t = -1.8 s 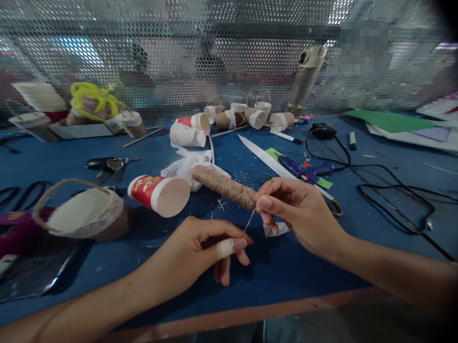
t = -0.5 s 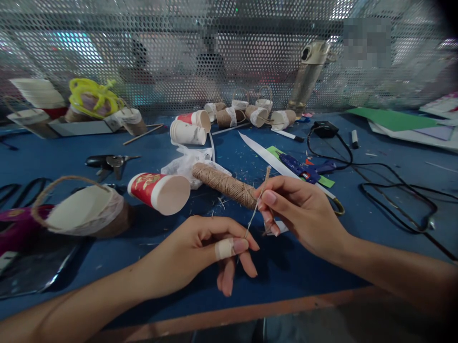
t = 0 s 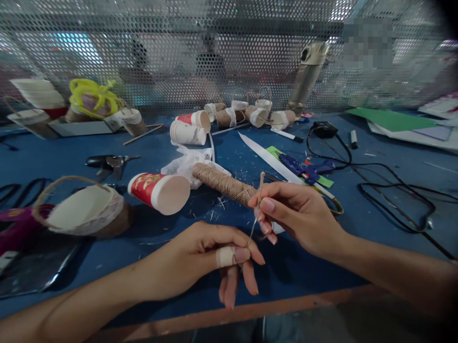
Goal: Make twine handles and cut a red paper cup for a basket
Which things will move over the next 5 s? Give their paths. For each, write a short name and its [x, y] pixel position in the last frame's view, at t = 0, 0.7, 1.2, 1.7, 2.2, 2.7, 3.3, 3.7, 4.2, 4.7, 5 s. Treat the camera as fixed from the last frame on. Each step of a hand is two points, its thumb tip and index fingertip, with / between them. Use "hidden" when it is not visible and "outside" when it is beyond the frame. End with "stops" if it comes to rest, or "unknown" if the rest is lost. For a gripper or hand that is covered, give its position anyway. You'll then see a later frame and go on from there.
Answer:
twine-wrapped wire handle: [257, 214] [255, 209] [257, 210] [255, 208] [258, 208] [256, 207] [254, 205] [256, 200] [256, 200] [255, 201] [257, 206]
left hand: [256, 254]/[267, 271] [249, 243]/[260, 254] [254, 245]/[266, 258] [245, 235]/[243, 247] [237, 237]/[247, 239] [245, 242]/[252, 257] [244, 239]/[251, 254] [242, 237]/[250, 250] [242, 237]/[250, 251] [244, 241]/[253, 255] [246, 242]/[254, 258]
right hand: [258, 203]/[253, 208] [258, 205]/[261, 203] [260, 204]/[260, 204] [254, 208]/[261, 206] [257, 208]/[267, 204] [258, 202]/[260, 205] [256, 204]/[259, 202] [258, 193]/[257, 199] [259, 191]/[257, 197] [260, 195]/[256, 198] [261, 196]/[261, 200]

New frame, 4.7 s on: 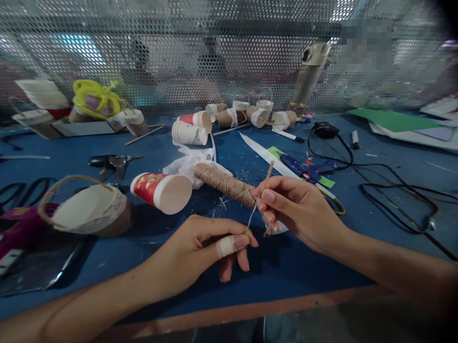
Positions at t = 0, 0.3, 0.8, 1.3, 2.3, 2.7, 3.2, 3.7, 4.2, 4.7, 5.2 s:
left hand: [246, 240]/[255, 254] [248, 241]/[256, 257] [250, 244]/[258, 254] [249, 236]/[248, 250] [249, 238]/[257, 254] [247, 234]/[256, 248] [252, 245]/[262, 265] [250, 237]/[247, 247] [244, 232]/[246, 242] [243, 232]/[247, 243] [245, 236]/[247, 245]
right hand: [262, 195]/[259, 197] [264, 196]/[263, 199] [262, 197]/[263, 202] [258, 196]/[260, 201] [256, 203]/[262, 198] [257, 194]/[262, 203] [260, 198]/[257, 204] [256, 206]/[262, 201] [255, 204]/[263, 198] [259, 201]/[265, 200] [270, 201]/[264, 210]

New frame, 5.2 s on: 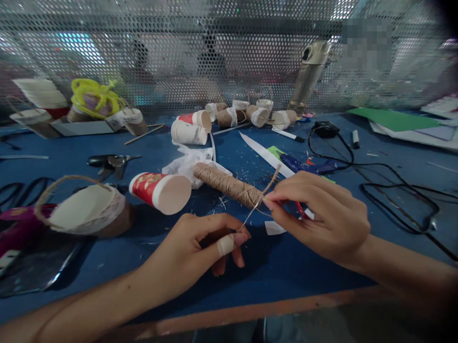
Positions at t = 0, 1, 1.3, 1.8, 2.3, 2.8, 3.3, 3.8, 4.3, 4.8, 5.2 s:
twine-wrapped wire handle: [259, 201] [254, 199] [255, 197] [255, 199] [258, 200] [257, 199] [257, 199] [256, 203] [254, 202] [249, 200] [247, 200]
left hand: [245, 237]/[247, 246] [240, 233]/[245, 242] [240, 231]/[245, 240] [240, 231]/[245, 241] [240, 232]/[245, 241] [239, 232]/[244, 242] [241, 234]/[246, 243] [245, 237]/[250, 249] [246, 240]/[250, 248] [245, 234]/[246, 242] [243, 231]/[242, 237]
right hand: [271, 202]/[264, 211] [259, 195]/[263, 202] [261, 185]/[257, 208] [260, 199]/[261, 206] [266, 200]/[266, 207] [259, 204]/[262, 205] [263, 196]/[265, 207] [258, 200]/[260, 212] [257, 195]/[259, 210] [253, 204]/[254, 213] [249, 215]/[251, 207]

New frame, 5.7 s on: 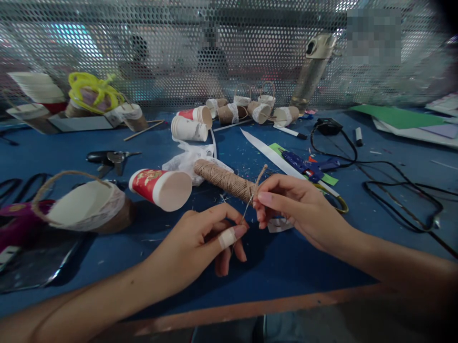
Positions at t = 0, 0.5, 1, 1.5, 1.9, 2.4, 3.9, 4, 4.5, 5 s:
twine-wrapped wire handle: [251, 197] [254, 200] [255, 200] [252, 198] [255, 202] [256, 205] [256, 201] [258, 204] [259, 199] [259, 204]
left hand: [245, 227]/[243, 236] [249, 234]/[248, 247] [246, 233]/[242, 243] [241, 231]/[246, 248] [257, 237]/[251, 267] [261, 243]/[254, 271] [238, 234]/[256, 234] [239, 234]/[255, 230] [233, 229]/[259, 217] [250, 238]/[272, 231]
right hand: [256, 197]/[260, 204] [258, 199]/[264, 206] [258, 201]/[268, 210] [257, 202]/[262, 212] [260, 205]/[263, 217] [262, 206]/[264, 217] [253, 215]/[261, 211] [256, 212]/[265, 213] [258, 212]/[265, 211] [262, 208]/[261, 208]

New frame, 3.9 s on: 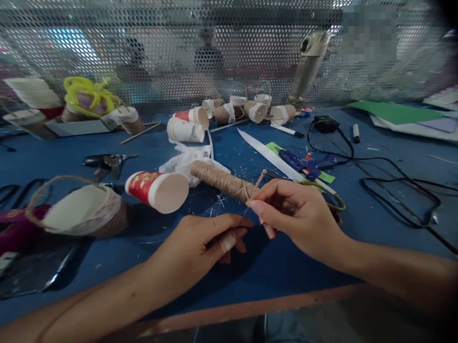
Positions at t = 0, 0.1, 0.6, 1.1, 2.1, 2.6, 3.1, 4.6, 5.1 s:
left hand: [234, 235]/[251, 235] [234, 234]/[251, 230] [228, 230]/[254, 217] [245, 239]/[266, 231] [246, 236]/[257, 231] [241, 234]/[260, 224] [252, 251]/[271, 235] [245, 241]/[256, 235] [248, 239]/[260, 249]
right hand: [247, 216]/[254, 212] [250, 213]/[258, 214] [251, 213]/[257, 212] [255, 208]/[254, 209] [250, 208]/[255, 207] [251, 206]/[250, 206] [253, 203]/[259, 209] [253, 206]/[258, 206] [258, 208]/[254, 206]

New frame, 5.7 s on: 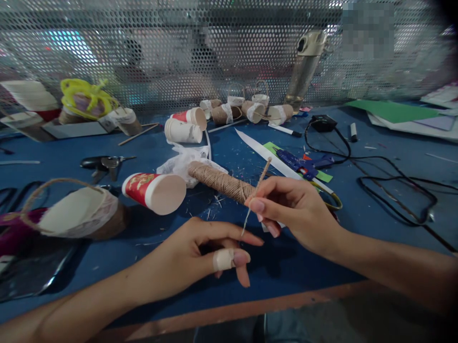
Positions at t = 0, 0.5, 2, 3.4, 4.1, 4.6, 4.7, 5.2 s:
left hand: [249, 254]/[263, 249] [245, 237]/[255, 254] [242, 239]/[255, 264] [239, 236]/[250, 235] [244, 240]/[258, 256] [237, 228]/[248, 233] [238, 227]/[249, 236] [243, 240]/[258, 252]

